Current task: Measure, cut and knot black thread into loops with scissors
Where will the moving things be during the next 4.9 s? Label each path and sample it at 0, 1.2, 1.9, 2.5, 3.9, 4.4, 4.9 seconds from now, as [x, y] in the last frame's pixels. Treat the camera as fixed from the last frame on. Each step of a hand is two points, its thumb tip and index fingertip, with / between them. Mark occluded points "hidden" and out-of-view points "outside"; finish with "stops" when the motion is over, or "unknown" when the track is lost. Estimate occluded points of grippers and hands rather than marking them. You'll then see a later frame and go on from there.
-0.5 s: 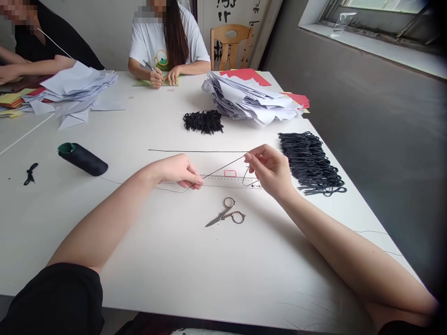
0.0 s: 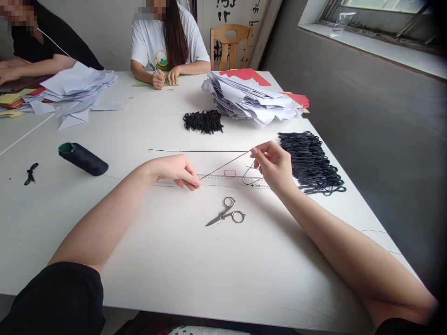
small metal scissors: [226, 213] [226, 213] [226, 213] [226, 213] [217, 200] [208, 191] [205, 195]
thin black thread: [166, 185] [125, 177] [125, 174] [127, 178] stops
left hand: [201, 184]/[198, 187] [216, 180]/[211, 183] [209, 171]/[206, 173] [206, 170]/[201, 175] [205, 174]/[202, 179] stops
right hand: [251, 149]/[255, 156] [248, 152]/[252, 158] [248, 157]/[248, 159] [244, 216]/[234, 216] [221, 213]/[227, 211] [204, 203]/[217, 208] [204, 207]/[215, 209]

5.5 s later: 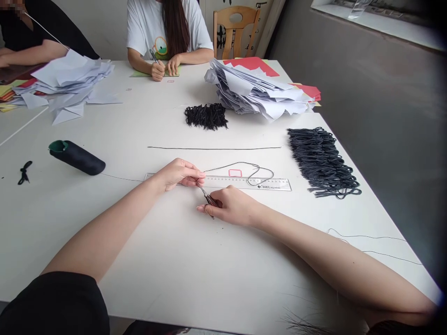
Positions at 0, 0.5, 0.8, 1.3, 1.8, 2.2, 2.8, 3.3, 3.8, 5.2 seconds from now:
small metal scissors: [208, 199] [209, 198] [207, 212] [210, 227] [218, 199] [223, 190] [234, 192] stops
black thread spool: [78, 157] [78, 157] [78, 157] [78, 157] [68, 158] [61, 158] [182, 194] [150, 173] [105, 166] [156, 177]
black cord piece: [244, 164] [245, 163] [245, 164] [230, 166] stops
thin black thread: [124, 179] [124, 179] [124, 180] [138, 182] [138, 182] [138, 182] [160, 196] [182, 209] [220, 243] [185, 247]
left hand: [208, 175]/[204, 179] [209, 175]/[204, 179] [209, 175]/[205, 179] [150, 146]/[139, 123] unknown
right hand: [198, 208]/[219, 215] [201, 207]/[220, 214] [213, 224]/[217, 217] [221, 230]/[217, 228] [236, 205]/[230, 212] [234, 196]/[232, 192] [192, 251]/[185, 209] [195, 236]/[200, 249] unknown

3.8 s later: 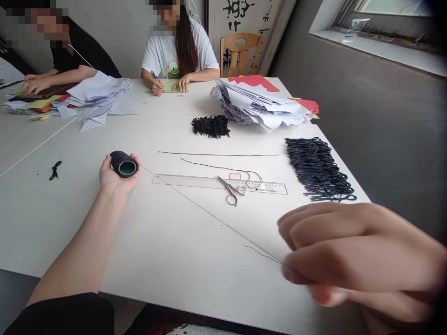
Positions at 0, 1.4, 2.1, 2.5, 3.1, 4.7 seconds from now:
black thread spool: [124, 165] [166, 175] [167, 176] [190, 198] [188, 183] [93, 158]
thin black thread: [213, 216] [187, 231] [201, 242] [201, 242] [201, 242] [228, 224]
left hand: [109, 156]/[121, 154] [161, 160]/[170, 162] [159, 168]/[175, 167] [186, 184]/[204, 190] [188, 179]/[191, 174] [105, 148]/[126, 155]
right hand: [295, 270]/[289, 295] [196, 266]/[207, 269] [214, 203]/[209, 190] [197, 215]/[204, 174] [207, 197]/[187, 198] [221, 195]/[215, 204]

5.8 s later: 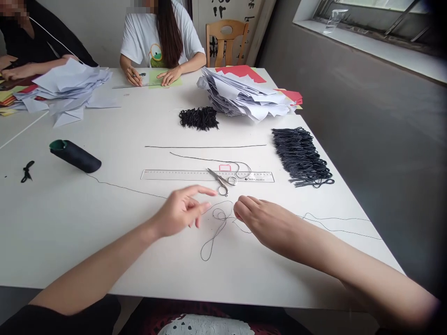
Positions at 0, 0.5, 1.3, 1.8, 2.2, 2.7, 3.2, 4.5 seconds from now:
black cord piece: [218, 161] [218, 161] [218, 161] [218, 161] [227, 161] [210, 161] [212, 167] [214, 168]
thin black thread: [219, 221] [218, 223] [179, 210] [181, 210] [180, 211] [183, 210] stops
left hand: [210, 202]/[215, 194] [215, 213]/[214, 216] [166, 161]/[165, 163] [178, 168]/[177, 175] [176, 167]/[176, 169] [205, 154]/[206, 157] [212, 167]/[209, 170] [211, 164]/[214, 175]
right hand: [253, 216]/[246, 223] [230, 195]/[227, 198] [230, 152]/[226, 155] [214, 158]/[212, 162] [191, 157]/[185, 155] [210, 161]/[213, 167] [212, 157]/[208, 163] unknown

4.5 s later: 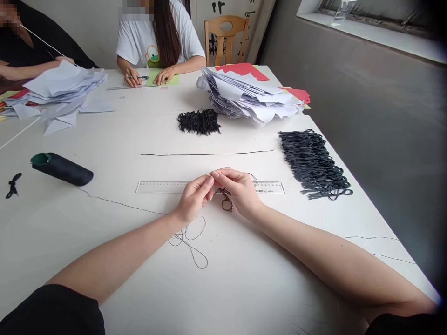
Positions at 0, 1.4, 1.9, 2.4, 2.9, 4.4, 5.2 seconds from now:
black cord piece: [217, 184] [255, 178] [255, 178] [256, 179] hidden [354, 208] hidden
thin black thread: [185, 237] [184, 235] [185, 235] [185, 234] [192, 231] [138, 214] [90, 211]
left hand: [214, 178]/[216, 190] [213, 182]/[203, 199] [213, 181]/[210, 197] [211, 181]/[214, 191] [211, 176]/[206, 188] [150, 162]/[149, 144] [207, 192]/[203, 199]

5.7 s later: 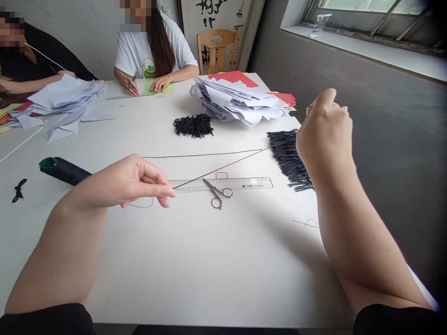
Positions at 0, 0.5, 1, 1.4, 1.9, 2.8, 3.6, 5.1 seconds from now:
black cord piece: [222, 168] [243, 187] [219, 211] [231, 181] [229, 165] [206, 185] [216, 175] [230, 176]
thin black thread: [142, 206] [166, 216] [117, 204] [166, 228] [169, 219] [169, 217] [177, 217] [183, 208]
right hand: [316, 119]/[302, 114] [283, 122]/[282, 126] [227, 177]/[222, 190] [247, 152]/[241, 162] [258, 141]/[254, 142] [202, 187]/[199, 184] [227, 166]/[226, 168] [222, 200]/[219, 186]

